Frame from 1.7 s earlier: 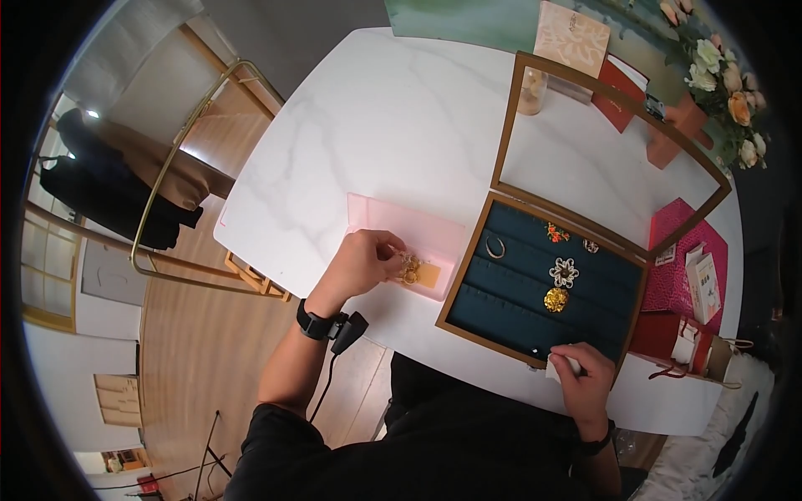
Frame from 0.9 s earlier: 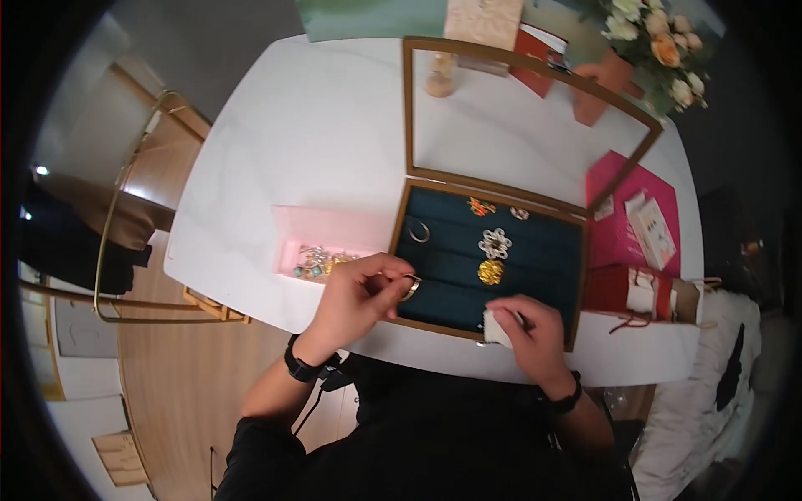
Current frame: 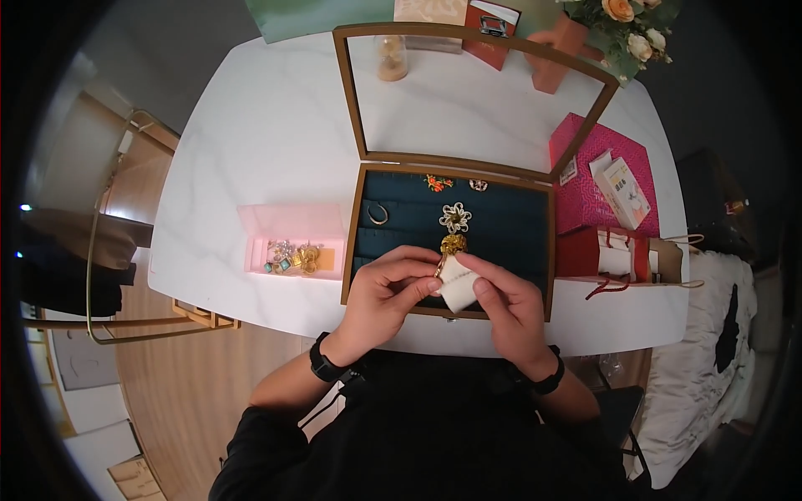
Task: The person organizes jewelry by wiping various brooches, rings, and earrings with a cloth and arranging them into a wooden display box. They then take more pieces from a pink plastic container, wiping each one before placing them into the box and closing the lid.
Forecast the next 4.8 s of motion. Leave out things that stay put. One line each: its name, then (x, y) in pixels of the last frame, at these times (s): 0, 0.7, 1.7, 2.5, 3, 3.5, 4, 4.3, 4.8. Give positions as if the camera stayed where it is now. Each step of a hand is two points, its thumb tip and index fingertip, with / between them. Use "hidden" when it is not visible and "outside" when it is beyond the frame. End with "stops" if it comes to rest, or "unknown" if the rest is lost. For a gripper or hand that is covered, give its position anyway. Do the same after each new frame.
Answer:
white polishing cloth: (457, 284) (458, 281) (465, 280) (449, 304) (445, 318) (448, 320) (469, 303) stops
slim oval hoop earring: (440, 267) (450, 279) (450, 280) (449, 281) (448, 293) (446, 306) (460, 306) (464, 299) (458, 300)
left hand: (435, 284)/(443, 274) (446, 292)/(446, 279) (442, 291)/(444, 282) (437, 299)/(441, 294) (439, 305)/(441, 302) (439, 302)/(446, 291) (447, 309)/(452, 304) (447, 308)/(453, 304) (443, 301)/(446, 295)
right hand: (480, 279)/(461, 255) (467, 284)/(463, 271) (483, 273)/(471, 261) (452, 302)/(453, 291) (449, 327)/(449, 314) (451, 333)/(452, 316) (470, 307)/(462, 307) stops

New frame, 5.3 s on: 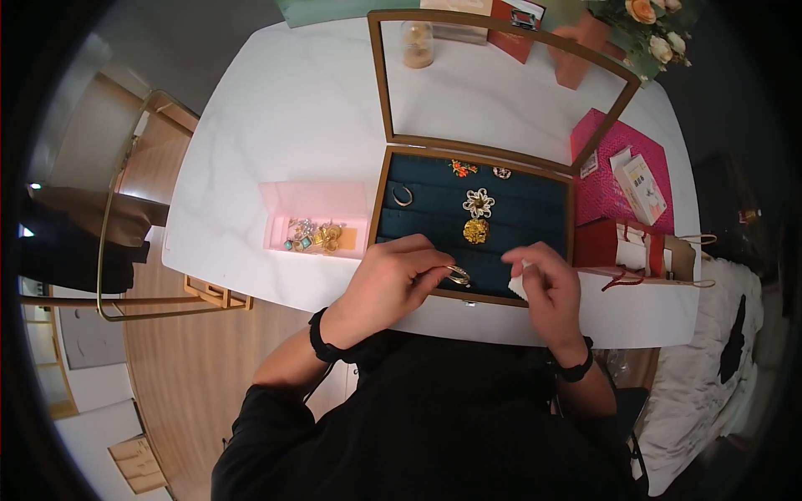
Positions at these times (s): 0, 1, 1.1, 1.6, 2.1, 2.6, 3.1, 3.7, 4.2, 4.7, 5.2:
white polishing cloth: (520, 283) (481, 301) (484, 300) (483, 239) (437, 184) hidden hidden hidden (540, 293) (542, 278) (544, 278)
slim oval hoop earring: (457, 276) (453, 270) (455, 272) (449, 243) (422, 183) (415, 196) (420, 197) stops
left hand: (443, 272)/(449, 263) (435, 274)/(440, 264) (436, 273)/(442, 263) (423, 278)/(422, 268) (410, 285)/(407, 277) (403, 286)/(400, 278) (406, 287)/(401, 280) (327, 254)/(323, 249) (267, 239)/(266, 232) (285, 238)/(283, 230) (334, 235)/(333, 225)
right hand: (522, 264)/(511, 255) (463, 281)/(457, 274) (461, 287)/(459, 276) (462, 257)/(459, 247) (429, 186)/(431, 187) (429, 201)/(434, 206) (435, 212)/(434, 213) (476, 269)/(474, 256) (523, 276)/(521, 274) (525, 262)/(523, 263) (526, 261)/(524, 262)

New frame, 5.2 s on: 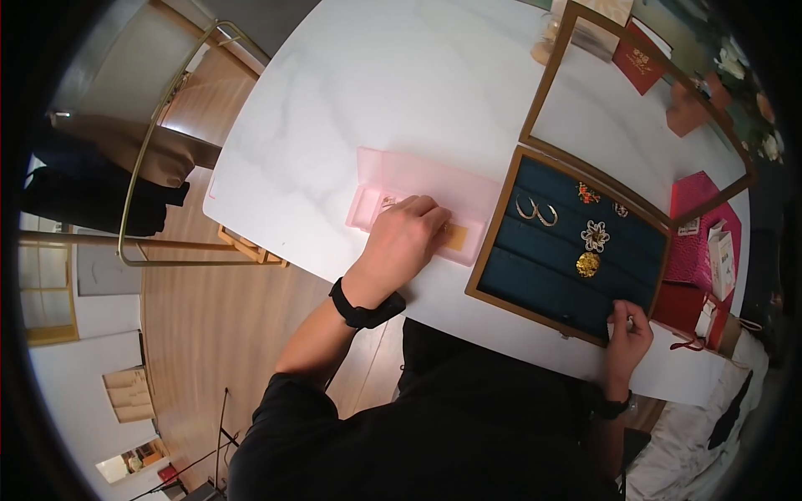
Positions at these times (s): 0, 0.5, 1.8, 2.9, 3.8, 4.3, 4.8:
white polishing cloth: (628, 324) (625, 324) (643, 334) (626, 317) (623, 321) (614, 327) (629, 317)
chunky gold crescent earring: hidden (427, 211) (646, 321) (625, 307) hidden hidden (628, 307)
left hand: (441, 231)/(444, 220) (423, 219)/(426, 207) (642, 328)/(646, 311) (620, 314)/(622, 302) (621, 322)/(634, 316) (624, 324)/(639, 320) (622, 313)/(626, 304)
right hand: (617, 304)/(614, 303) (614, 303)/(611, 303) (649, 330)/(652, 314) (626, 318)/(626, 315) (623, 323)/(625, 318) (618, 323)/(618, 320) (637, 317)/(635, 306)

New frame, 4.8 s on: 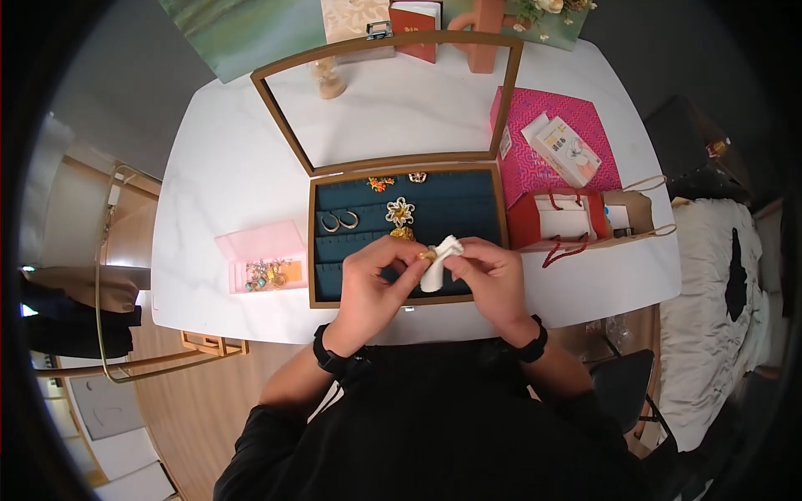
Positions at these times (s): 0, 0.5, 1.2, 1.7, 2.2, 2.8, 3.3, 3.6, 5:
white polishing cloth: (437, 263) (442, 273) (439, 282) (440, 289) (458, 288) (447, 278) stops
chunky gold crescent earring: (427, 256) (430, 268) hidden hidden (422, 261) (461, 217) (477, 220) (474, 221) (485, 203)
left hand: (422, 264)/(419, 254) (424, 273)/(421, 255) (426, 285)/(417, 263) (424, 286)/(417, 264) (418, 264)/(420, 255) (454, 219)/(469, 207) (459, 207)/(469, 198) (467, 221)/(481, 222) (475, 212)/(480, 205)
right hand: (446, 259)/(442, 250) (441, 268)/(438, 260) (434, 278)/(435, 271) (433, 286)/(431, 280) (455, 282)/(455, 275) (456, 286)/(457, 279) stops

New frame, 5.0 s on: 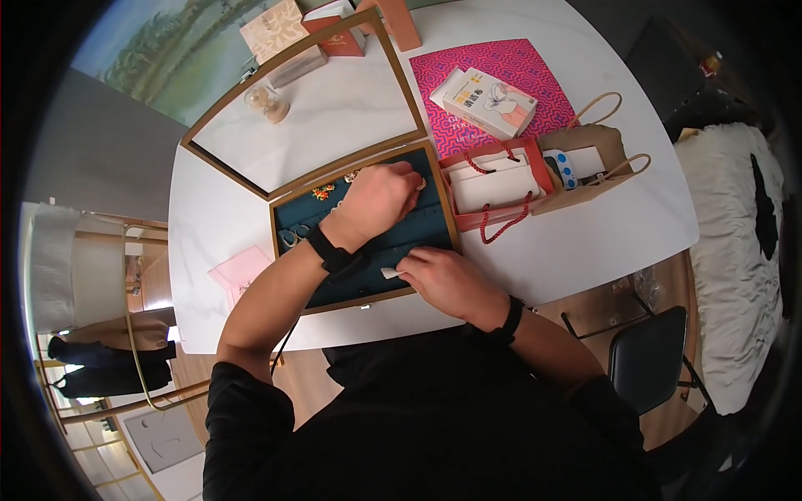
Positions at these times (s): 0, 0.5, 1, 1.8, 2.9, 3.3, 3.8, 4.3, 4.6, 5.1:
left hand: (411, 197)/(415, 189) (408, 205)/(413, 197) (406, 192)/(412, 184) (410, 180)/(420, 169) (409, 201)/(413, 184) (415, 174)/(419, 159) (403, 184)/(413, 172) (402, 176)/(399, 172) (408, 174)/(401, 175) (412, 178)/(406, 172)

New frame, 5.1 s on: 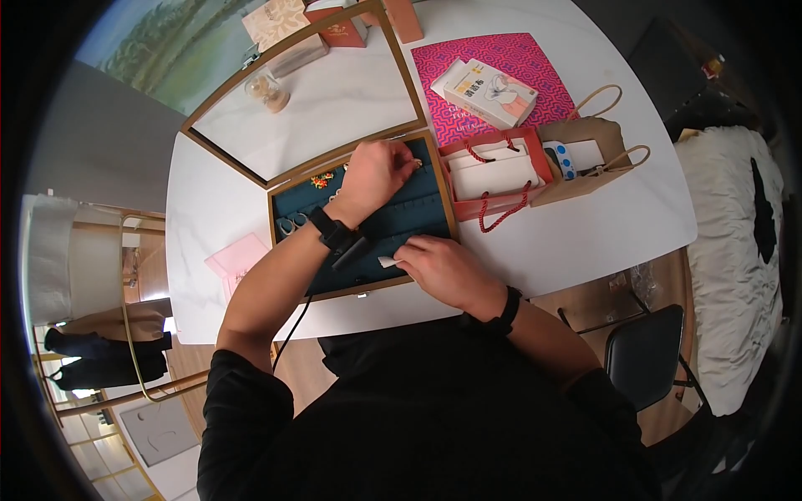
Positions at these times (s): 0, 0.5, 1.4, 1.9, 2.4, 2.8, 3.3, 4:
chunky gold crescent earring: (417, 163) (416, 163) (422, 177) stops
left hand: (411, 167)/(405, 161) (411, 164)/(403, 162) (418, 190)/(416, 177) (423, 191)/(419, 179) (424, 187)/(415, 167) (423, 188)/(416, 169) (426, 182)/(414, 169) (417, 188)/(414, 171)

